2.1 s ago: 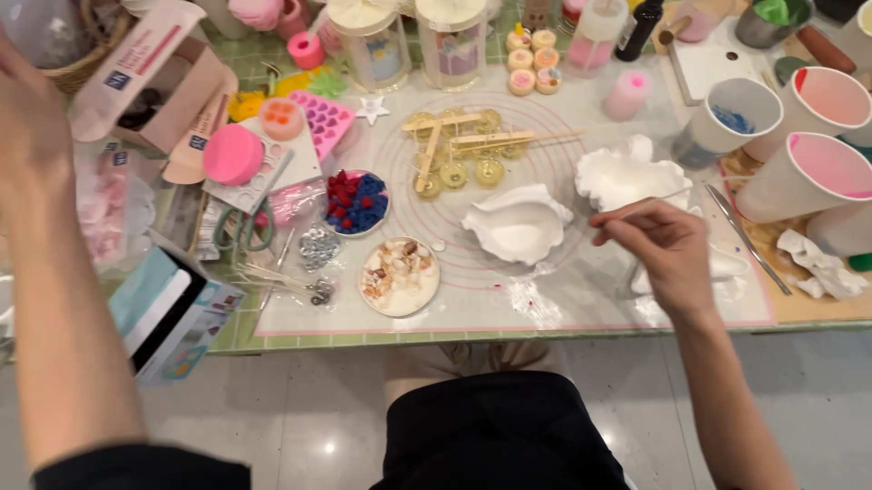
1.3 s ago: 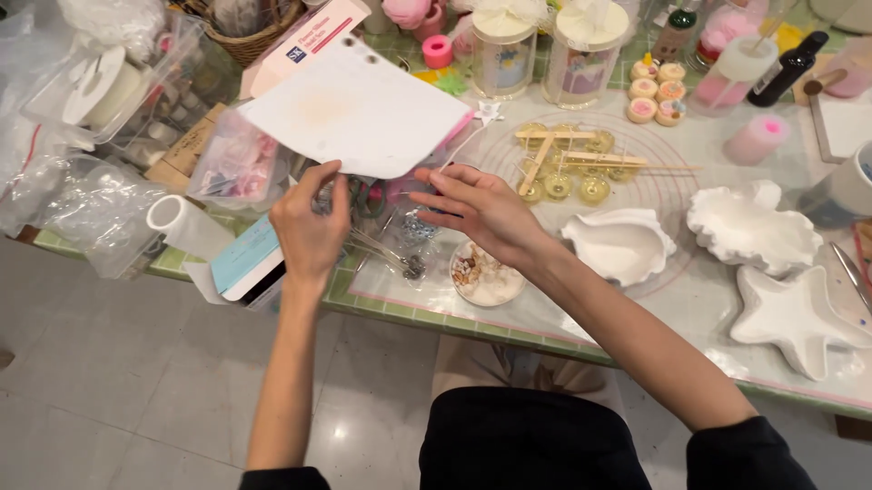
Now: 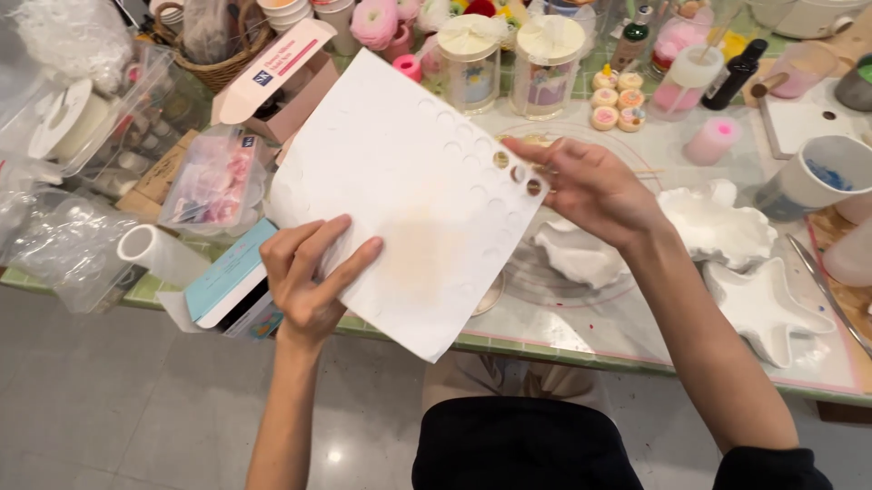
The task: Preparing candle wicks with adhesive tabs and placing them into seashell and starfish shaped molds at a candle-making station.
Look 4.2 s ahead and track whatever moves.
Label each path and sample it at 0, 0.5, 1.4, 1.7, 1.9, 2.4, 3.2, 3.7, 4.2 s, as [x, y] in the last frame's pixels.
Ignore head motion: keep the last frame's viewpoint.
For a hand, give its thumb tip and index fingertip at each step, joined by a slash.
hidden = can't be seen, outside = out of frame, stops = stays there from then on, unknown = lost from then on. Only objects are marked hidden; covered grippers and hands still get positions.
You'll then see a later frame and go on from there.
white adhesive dot sheet: [406, 204] [409, 203] [422, 208] [368, 144] [304, 101] [275, 129] stops
candle wick with metal base: hidden [489, 166] [482, 175] [403, 126] [396, 46] [368, 176] [672, 324] [647, 327] [627, 296]
small round white adhesive tab: hidden hidden hidden hidden [204, 48] [333, 172] [596, 279] [595, 276] [597, 294]
left hand: [369, 262]/[379, 242] [342, 245]/[376, 228] [411, 157]/[409, 134] [343, 93]/[342, 68] [198, 41]/[187, 33] [325, 178]/[322, 168] [588, 284]/[592, 279] [585, 282]/[592, 276] [594, 299]/[595, 292]
right hand: [565, 148]/[556, 154] [479, 194]/[478, 193] [432, 204]/[435, 196] [376, 154]/[379, 145] [346, 81]/[347, 74] [370, 130]/[368, 129] [602, 278]/[613, 273] [597, 280]/[610, 274] [606, 304]/[607, 290]

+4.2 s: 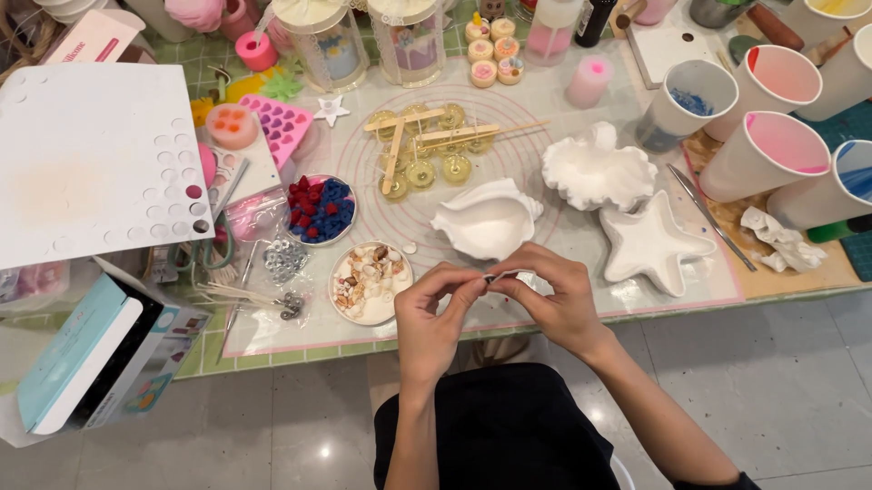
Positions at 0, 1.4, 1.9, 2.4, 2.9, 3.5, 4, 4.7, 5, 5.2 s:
candle wick with metal base: [515, 272] [538, 264] [567, 261] [564, 258] [561, 257] [573, 208] [497, 224] [491, 224] stops
small round white adhesive tab: [486, 278] [499, 269] [502, 270] [500, 268] [497, 268] [428, 261] [415, 274] stops
left hand: [484, 284]/[483, 276] [496, 279]/[500, 271] [497, 284]/[501, 275] [495, 282]/[500, 272] [494, 279]/[494, 275] [421, 269]/[422, 265] [410, 281]/[410, 275] stops
right hand: [498, 285]/[495, 271] [514, 276]/[510, 265] [516, 276]/[510, 268] [515, 274]/[509, 266] [512, 276]/[508, 269] [528, 226]/[526, 217] [497, 235]/[493, 230] [489, 240]/[489, 234] stops

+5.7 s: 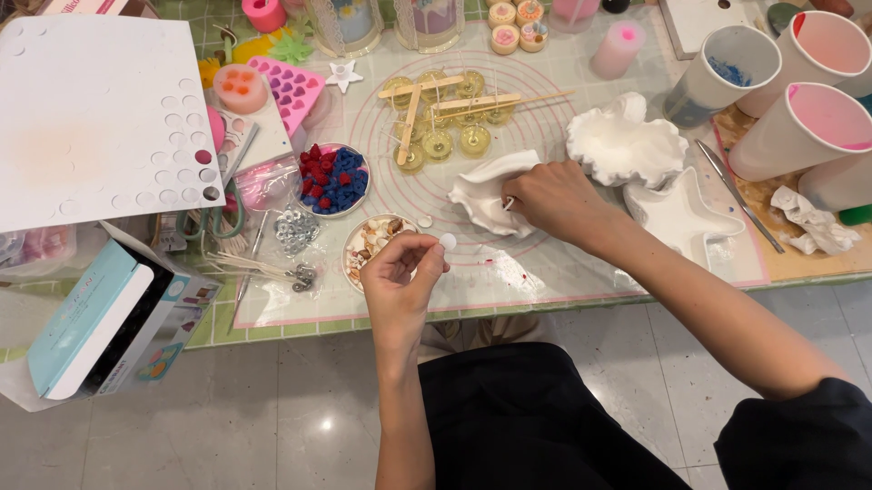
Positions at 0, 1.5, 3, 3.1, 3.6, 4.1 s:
small round white adhesive tab: [447, 242] [428, 245] [272, 254] [252, 260] hidden hidden
left hand: [441, 249]/[441, 244] [420, 252]/[419, 246] [265, 264]/[263, 260] [246, 269]/[245, 267] [283, 246]/[283, 233] [236, 267]/[218, 246]
right hand: [515, 205]/[514, 203] [518, 199]/[516, 193] [509, 192]/[513, 168] [511, 156]/[516, 139] [428, 237]/[427, 227] [397, 283]/[396, 276]

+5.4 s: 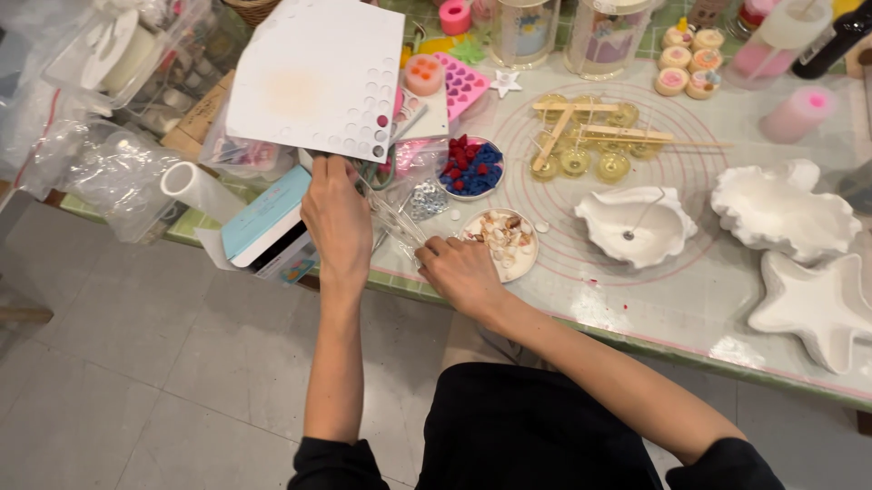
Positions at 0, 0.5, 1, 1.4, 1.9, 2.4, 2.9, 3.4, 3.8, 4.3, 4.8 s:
white adhesive dot sheet: [316, 79] [316, 79] [316, 79] [314, 75] [321, 89] [310, 90] [323, 67] [318, 64] [311, 76] [330, 94] [336, 78]
candle wick with metal base: hidden [451, 230] [469, 264] [465, 156] [447, 105] [414, 97] [413, 82] [408, 85] [410, 87] [411, 102] [593, 255]
small round white adhesive tab: hidden hidden hidden hidden hidden hidden hidden hidden hidden [349, 114] [515, 236]
clear bag of wicks: [398, 226] [418, 242] [411, 231] stops
left hand: [349, 185]/[349, 175] [411, 173]/[407, 169] [399, 207]/[403, 194] [331, 151]/[331, 116] [345, 164]/[351, 151] [347, 113]/[339, 97] [347, 79]/[338, 74] [333, 75]/[332, 70] [313, 75]/[312, 67] [336, 106]/[324, 103] [503, 233]/[493, 226]
right hand: [423, 272]/[425, 259] [443, 236]/[435, 225] [480, 282]/[472, 291] [471, 181]/[454, 195] [406, 123]/[422, 126] [378, 126]/[382, 107] [370, 120]/[385, 103] [360, 122]/[372, 104] [359, 125]/[369, 106] [433, 104]/[422, 126] [563, 263]/[548, 255]

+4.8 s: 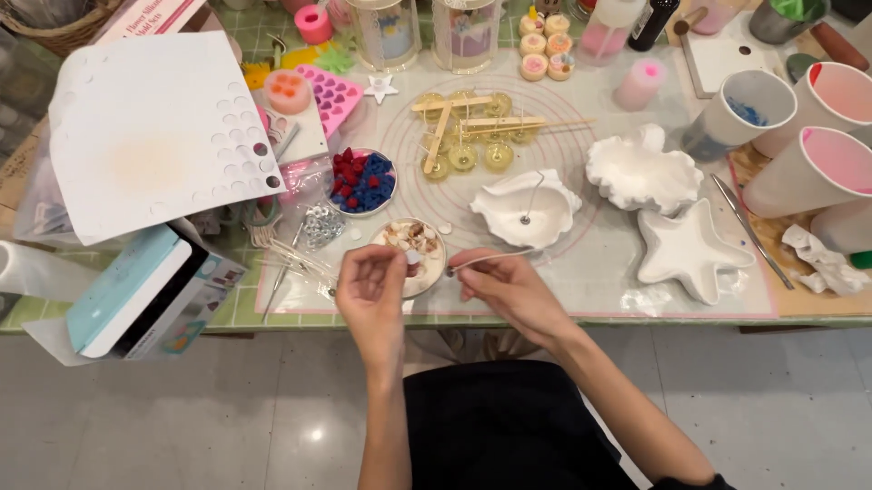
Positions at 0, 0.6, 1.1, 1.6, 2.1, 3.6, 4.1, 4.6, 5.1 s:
candle wick with metal base: [490, 257] [528, 258] [525, 248] [530, 258] [533, 264] [522, 280] [531, 281] [533, 277] [573, 300]
small round white adhesive tab: [413, 256] [463, 250] [459, 243] [461, 239] [464, 238] [473, 234] [477, 238] [478, 239] [519, 266]
left hand: [400, 256]/[390, 251] [453, 247]/[444, 240] [451, 239]/[440, 232] [455, 237]/[440, 229] [459, 237]/[444, 229] [469, 243]/[456, 236] [470, 252]/[459, 242] [473, 253]/[467, 242] [474, 29]/[475, 18]
right hand: [465, 271]/[451, 266] [495, 266]/[486, 257] [487, 253]/[479, 242] [485, 251]/[482, 237] [484, 248]/[483, 233] [484, 249]/[487, 234] [489, 245]/[491, 231] [489, 244]/[489, 228] [531, 271]/[530, 259]

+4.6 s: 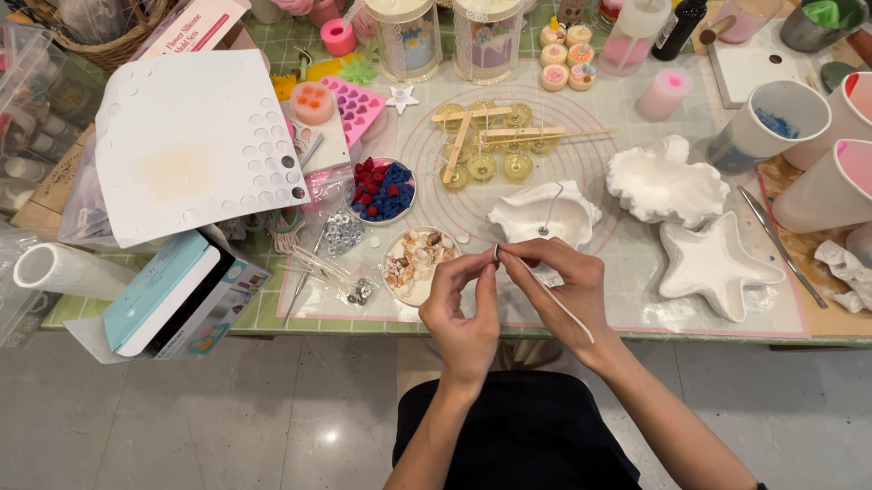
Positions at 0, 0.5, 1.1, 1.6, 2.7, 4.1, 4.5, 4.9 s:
candle wick with metal base: [552, 293] [593, 317] [599, 315] [601, 313] [605, 309] [602, 307] [597, 298] [588, 294]
small round white adhesive tab: [496, 253] [537, 280] [548, 281] [550, 280] [551, 277] [549, 274] [543, 266] [535, 263]
left hand: [491, 268]/[485, 256] [496, 45]/[497, 34] [495, 95]/[495, 94] [488, 96]/[490, 95] [441, 97]/[444, 97] [441, 100]/[448, 96] [543, 264]/[544, 253] [535, 280]/[538, 259]
right hand: [508, 258]/[507, 243] [550, 286]/[548, 274] [557, 286]/[555, 277] [559, 287]/[556, 277] [561, 282]/[558, 273] [561, 280]/[556, 272] [556, 274]/[552, 264] [545, 270]/[539, 258]

